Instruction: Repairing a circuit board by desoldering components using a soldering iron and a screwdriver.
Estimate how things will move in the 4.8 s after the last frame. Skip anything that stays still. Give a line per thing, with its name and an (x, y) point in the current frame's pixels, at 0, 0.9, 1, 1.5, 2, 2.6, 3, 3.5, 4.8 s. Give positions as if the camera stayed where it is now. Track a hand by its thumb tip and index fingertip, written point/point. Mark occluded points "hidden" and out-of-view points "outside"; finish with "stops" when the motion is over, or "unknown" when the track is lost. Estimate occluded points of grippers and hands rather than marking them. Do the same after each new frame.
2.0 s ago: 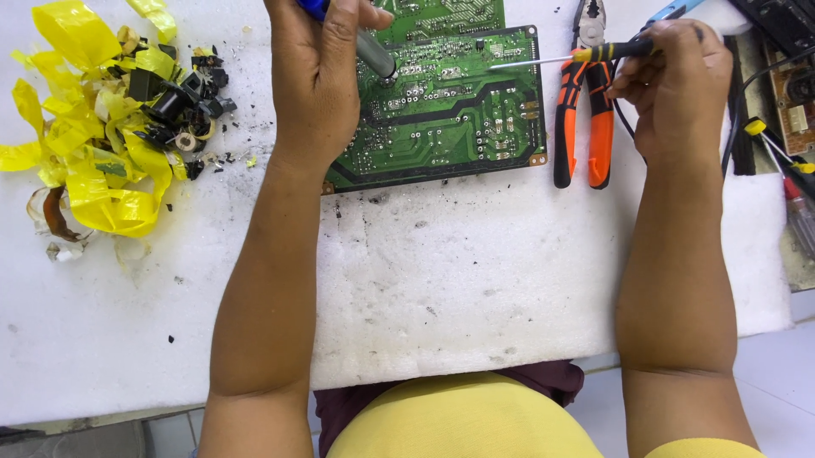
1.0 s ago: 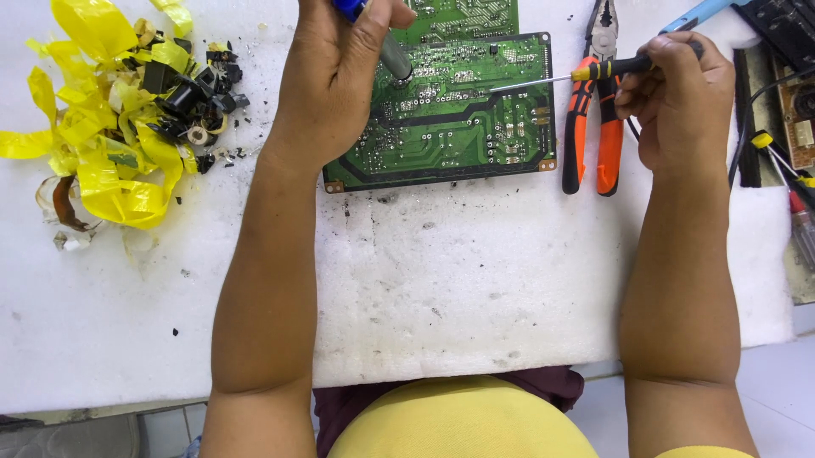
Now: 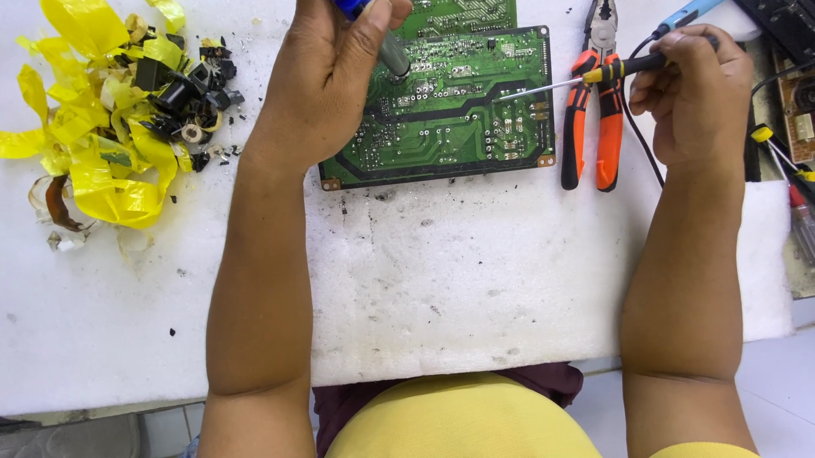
black and yellow screwdriver: (599, 75) (555, 106) (575, 94) (598, 90) (576, 106) (601, 92) (600, 102) (601, 100) (559, 64)
right hand: (666, 48)/(661, 53) (617, 64)/(616, 74) (636, 57)/(635, 64) (658, 56)/(658, 57) (643, 61)/(640, 68) (664, 53)/(663, 55) (662, 58)/(661, 64) (662, 54)/(662, 61) (623, 47)/(622, 47)

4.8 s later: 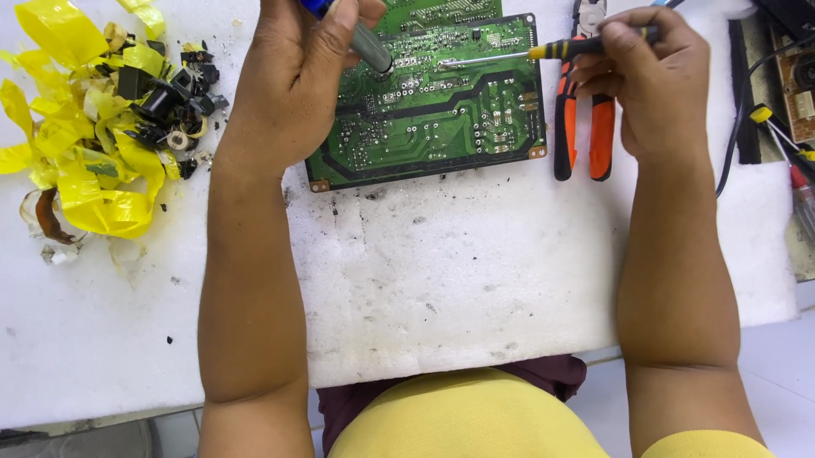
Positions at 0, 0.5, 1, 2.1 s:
black and yellow screwdriver: (548, 51) (619, 40) (647, 79) (517, 75)
blue and silver desoldering pump: (339, 19) (428, 38) (487, 72) (270, 54)
left hand: (343, 13)/outside (442, 37)/(449, 12) (513, 86)/(495, 11) outside/(269, 46)
right hand: (612, 31)/(611, 30) (688, 9)/(694, 23) (738, 22)/(756, 38) (582, 45)/(584, 56)

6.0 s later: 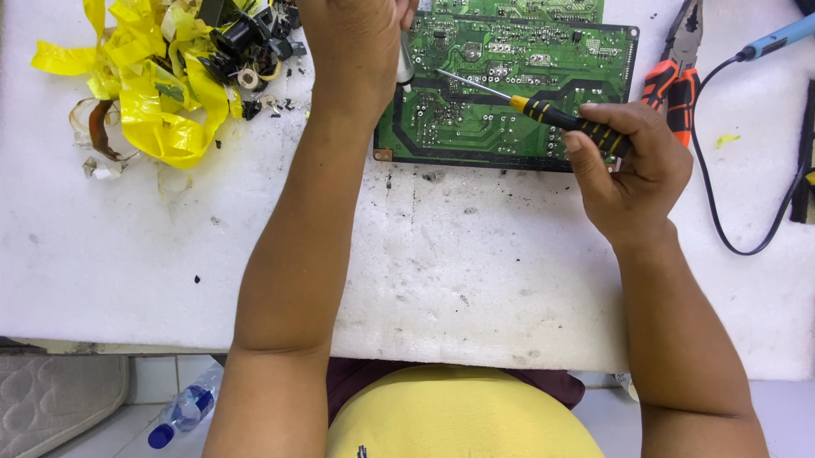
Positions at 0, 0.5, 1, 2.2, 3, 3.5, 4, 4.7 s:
black and yellow screwdriver: (528, 107) (530, 107) (529, 106) (535, 102) (553, 87) (532, 96) (528, 99) (544, 93)
blue and silver desoldering pump: hidden hidden hidden (401, 12) hidden hidden (385, 23) (407, 9)
right hand: (571, 133)/(591, 113) (574, 133)/(594, 115) (575, 129)/(594, 112) (581, 123)/(596, 111) (602, 109)/(614, 96) (576, 122)/(595, 104) (570, 125)/(585, 107) (591, 117)/(601, 102)

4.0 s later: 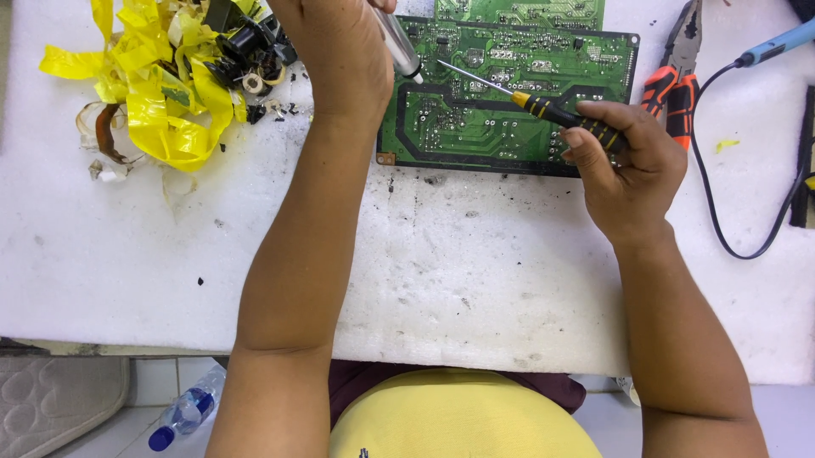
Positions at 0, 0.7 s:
black and yellow screwdriver: (530, 103) (545, 98)
blue and silver desoldering pump: (388, 28) (410, 14)
left hand: outside/(396, 6) outside/(411, 41)
right hand: (571, 129)/(586, 111) (591, 122)/(602, 106)

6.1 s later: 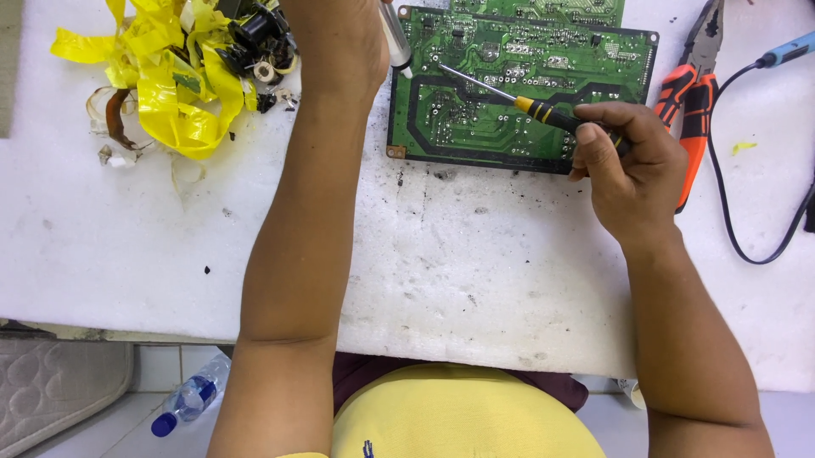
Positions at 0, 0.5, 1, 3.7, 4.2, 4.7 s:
black and yellow screwdriver: (532, 108) (534, 109) (537, 108) (559, 101) stops
right hand: (587, 126)/(583, 115) (573, 133)/(579, 115) (579, 130)/(585, 115) (608, 117)/(608, 108) (605, 119)/(606, 107) (607, 115)/(610, 102)

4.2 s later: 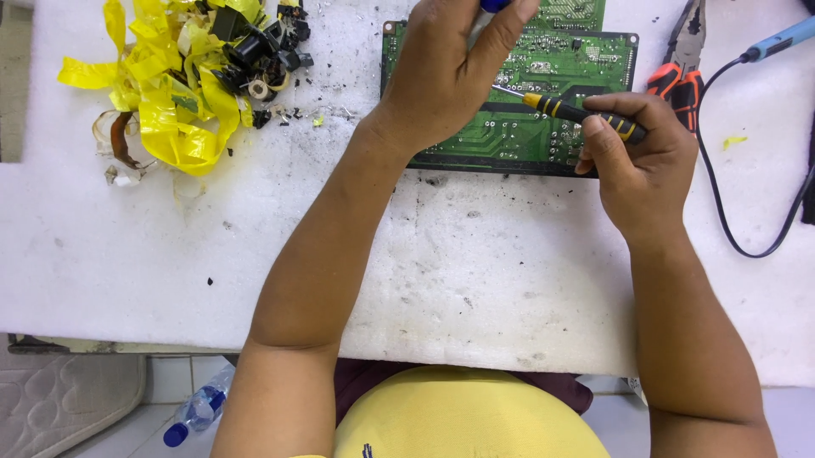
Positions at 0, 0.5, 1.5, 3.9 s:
black and yellow screwdriver: (541, 103) (541, 101) (571, 83) (568, 95)
blue and silver desoldering pump: (490, 6) (401, 2) (409, 3) (427, 15)
left hand: (528, 12)/outside outside/(433, 6) outside outside
right hand: (590, 119)/(591, 107) (592, 115)/(595, 102) (627, 100)/(625, 92) (625, 106)/(626, 101)

